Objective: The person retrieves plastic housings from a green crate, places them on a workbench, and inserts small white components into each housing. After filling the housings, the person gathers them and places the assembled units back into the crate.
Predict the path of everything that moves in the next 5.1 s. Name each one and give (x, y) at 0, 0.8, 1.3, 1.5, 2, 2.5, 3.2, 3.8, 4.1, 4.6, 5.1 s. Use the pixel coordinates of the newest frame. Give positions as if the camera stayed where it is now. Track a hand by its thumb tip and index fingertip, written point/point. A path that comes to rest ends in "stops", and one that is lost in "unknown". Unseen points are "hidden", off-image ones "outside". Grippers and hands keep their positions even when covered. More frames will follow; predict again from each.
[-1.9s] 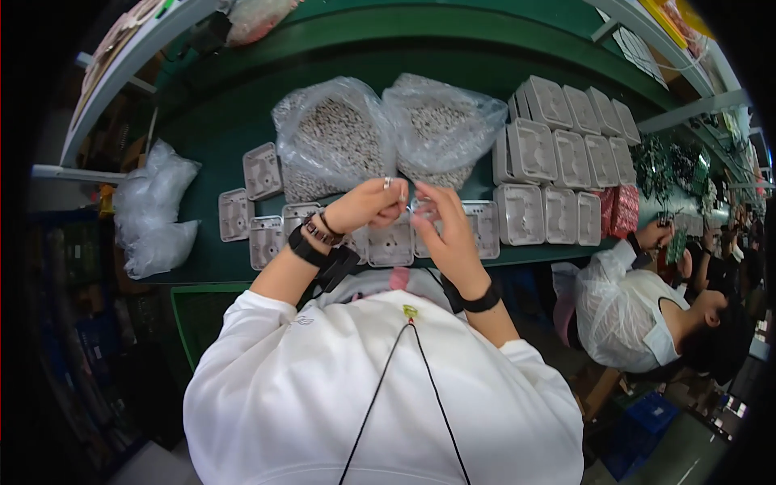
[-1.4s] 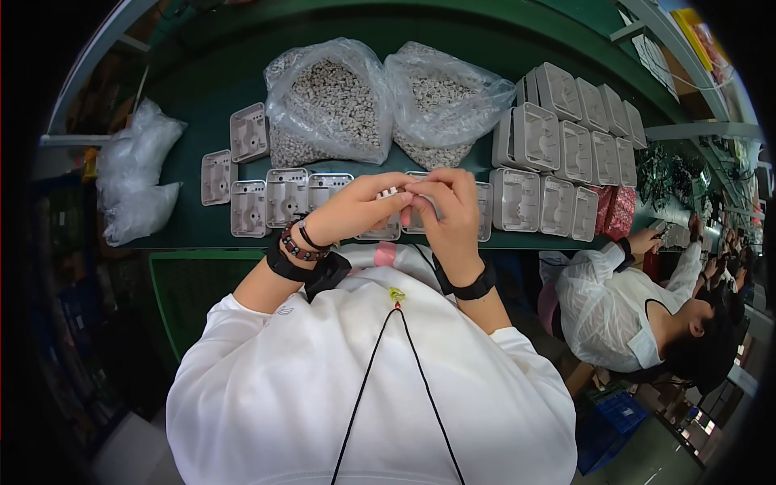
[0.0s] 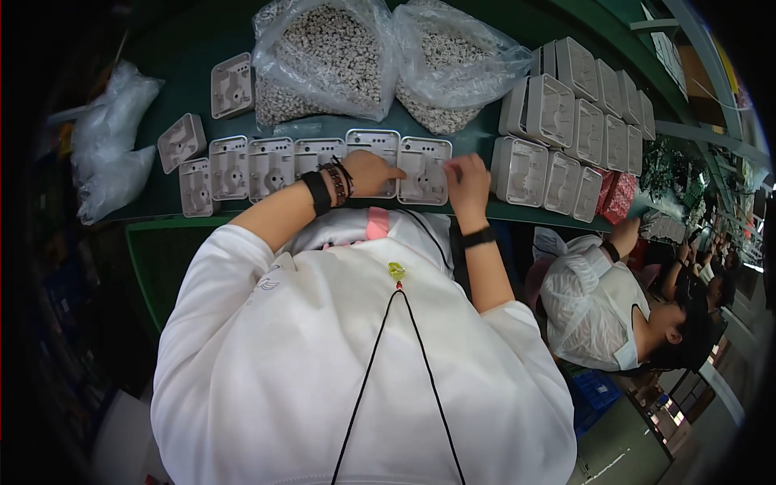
handful of small white components: hidden (358, 172) (358, 188) (370, 184) (361, 185) (310, 181) (308, 191) (273, 198) (267, 194) (256, 189) hidden
left hand: (381, 181)/(402, 176) (363, 179)/(362, 165) (371, 194)/(367, 174) (368, 195)/(366, 185) (358, 191)/(355, 186) (317, 185)/(316, 178) (311, 197)/(310, 182) (290, 193)/(285, 186) (259, 185)/(266, 192) (259, 184)/(261, 179) (264, 194)/(276, 198)
right hand: (445, 168)/(449, 167) (438, 157)/(434, 148) (371, 189)/(366, 182) (379, 175)/(377, 170) (371, 187)/(373, 184) (391, 144)/(389, 139) (316, 188)/(314, 180) (313, 180)/(313, 176) (341, 152)/(338, 148) (341, 152)/(333, 144) (273, 204)/(261, 193)

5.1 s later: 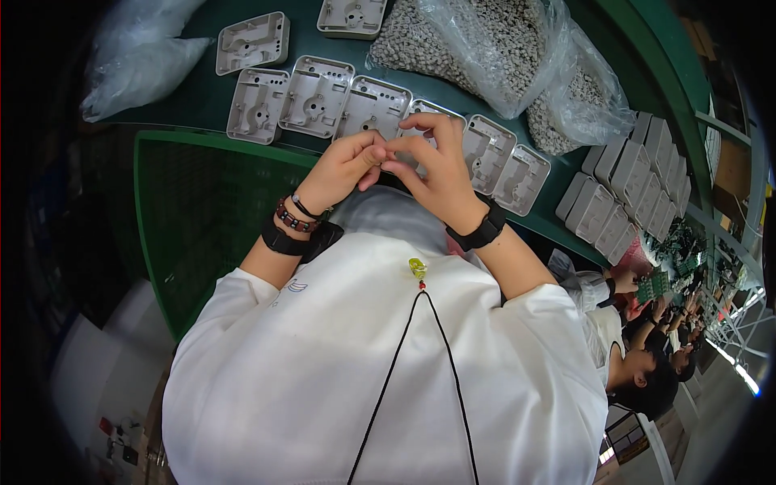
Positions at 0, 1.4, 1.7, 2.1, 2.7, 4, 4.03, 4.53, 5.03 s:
grey plastic housing: (252, 44) (252, 44) (252, 44) (252, 44) (252, 44) (252, 44) (252, 44) (264, 36) outside
handful of small white components: hidden (309, 132) (331, 130) (347, 129) (344, 140) hidden hidden hidden hidden
left hand: (386, 148)/(390, 156) (303, 102)/(321, 102) (321, 107)/(344, 111) (338, 117)/(362, 114) (350, 147)/(341, 132) (243, 100)/(231, 91) (240, 93)/(229, 83) (262, 19)/(265, 10) (266, 2)/outside
right hand: (392, 164)/(389, 147) (403, 99)/(398, 95) (401, 126)/(396, 114) (358, 136)/(355, 123) (355, 142)/(358, 131) (349, 80)/(343, 69) (355, 83)/(348, 71) (534, 167)/(539, 155) (528, 198)/(539, 184)

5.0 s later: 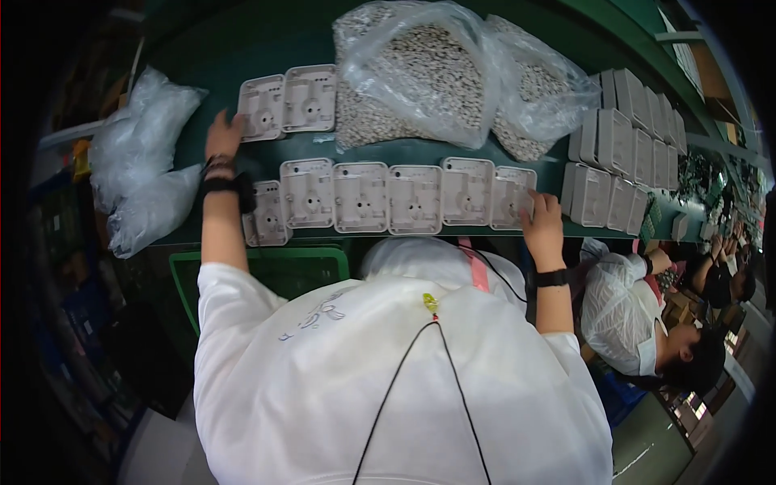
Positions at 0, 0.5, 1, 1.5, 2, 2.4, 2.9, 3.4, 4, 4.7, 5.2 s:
grey plastic housing: (266, 213) (264, 212) (273, 192) stops
handful of small white components: hidden hidden hidden hidden hidden hidden (389, 154) (359, 137) (320, 186) (339, 174) (327, 181)
left hand: (237, 114)/(225, 111) (236, 184)/(232, 191) (254, 169)/(247, 178) (346, 187)/(331, 174) (362, 221)/(359, 213) (389, 181)/(390, 174) (357, 129)/(389, 122) (331, 145)/(355, 145) (286, 161)/(329, 146) (322, 173)/(341, 159) (323, 177)/(334, 172)
right hand: (526, 212)/(531, 195) (516, 206)/(536, 186) (536, 130)/(545, 113) (423, 76)/(417, 69) (426, 46)/(426, 46) (439, 39)/(438, 41) (370, 152)/(370, 140) (367, 133)/(363, 115) (351, 164)/(331, 142) (353, 159)/(350, 145) (333, 187)/(329, 168)

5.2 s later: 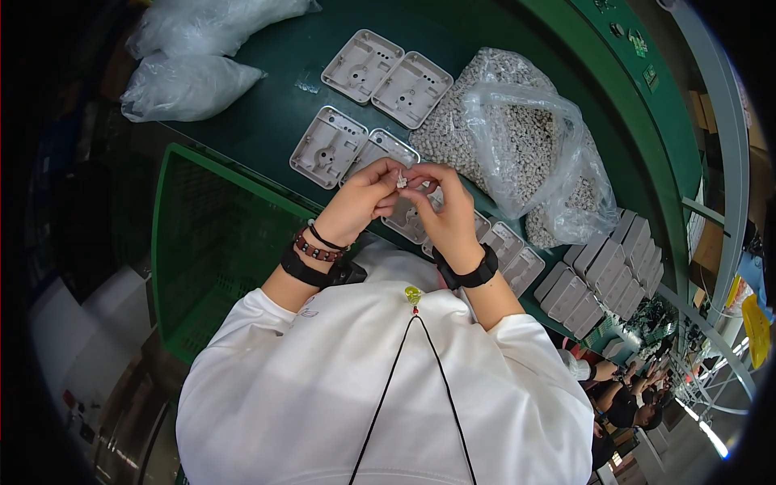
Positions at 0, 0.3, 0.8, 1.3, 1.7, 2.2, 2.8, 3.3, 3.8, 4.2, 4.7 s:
handful of small white components: (401, 182) (374, 171) (344, 164) (319, 159) (344, 169) (340, 146) (367, 138) hidden hidden hidden (355, 110)
left hand: (398, 175)/(408, 176) (375, 171)/(385, 168) (279, 151)/(279, 141) (312, 151)/(320, 144) (344, 148)/(354, 140) (336, 143)/(340, 123) (359, 128)/(363, 111) (391, 83)/(380, 80) (369, 92)/(360, 90) (369, 91)/(360, 88) (349, 97)/(359, 87)
right hand: (406, 191)/(416, 176) (386, 176)/(388, 167) (357, 132)/(357, 126) (359, 140)/(355, 130) (357, 162)/(353, 147) (354, 159)/(355, 147) (383, 131)/(387, 124) (435, 73)/(439, 71) (413, 84)/(413, 80) (415, 82)/(414, 80) (419, 110)/(414, 97)

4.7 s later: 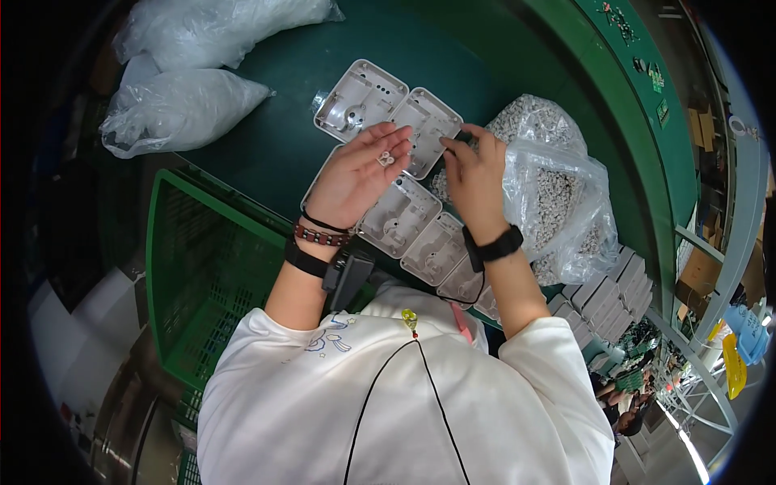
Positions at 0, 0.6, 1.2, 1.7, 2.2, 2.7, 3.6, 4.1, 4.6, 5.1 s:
handful of small white components: (386, 158) (392, 182) (371, 197) hidden hidden hidden hidden hidden hidden hidden
handful of small white components: hidden hidden hidden hidden hidden hidden hidden (546, 318) (548, 344) (547, 345)
left hand: (380, 142)/(391, 128) (389, 152)/(413, 153) (376, 134)/(415, 171) (251, 126)/(294, 120) (191, 186)/(224, 168) (296, 178)/(309, 176) (504, 338)/(503, 331) (549, 295)/(554, 308) (559, 317)/(562, 329) (548, 355)/(538, 346)
right hand: (450, 157)/(447, 142) (415, 182)/(411, 171) (390, 205)/(384, 194) (388, 112)/(388, 107) (393, 88)/(393, 85) (553, 227)/(552, 218) (572, 208)/(577, 204) (549, 318)/(560, 307) (553, 350)/(570, 338) (544, 346)/(557, 335)

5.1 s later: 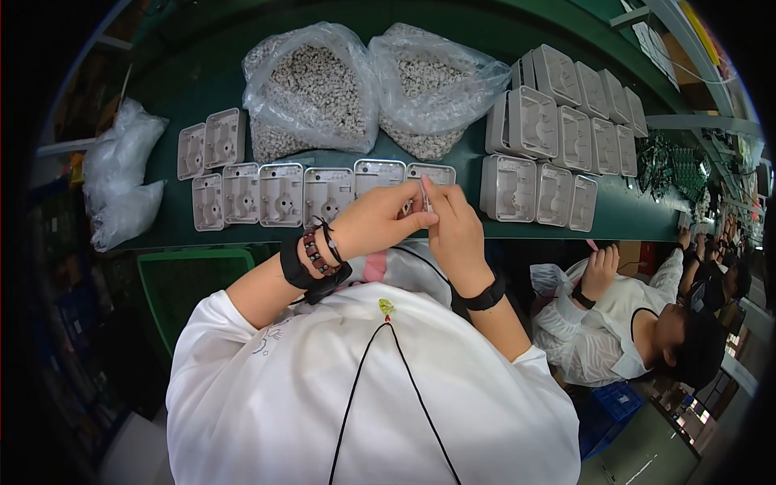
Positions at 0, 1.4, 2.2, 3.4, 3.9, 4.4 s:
handful of small white components: (426, 204) hidden (390, 211) (344, 206) (331, 236) (349, 219)
left hand: (431, 214)/(414, 213) (391, 208)/(375, 210) (388, 213)/(382, 212) (334, 174)/(364, 209) (328, 191)/(346, 234) (346, 213)/(348, 231)
right hand: (436, 210)/(427, 183) (433, 194)/(434, 188) (400, 209)/(401, 208) (362, 205)/(350, 194) (343, 236)/(338, 228) (350, 223)/(351, 216)

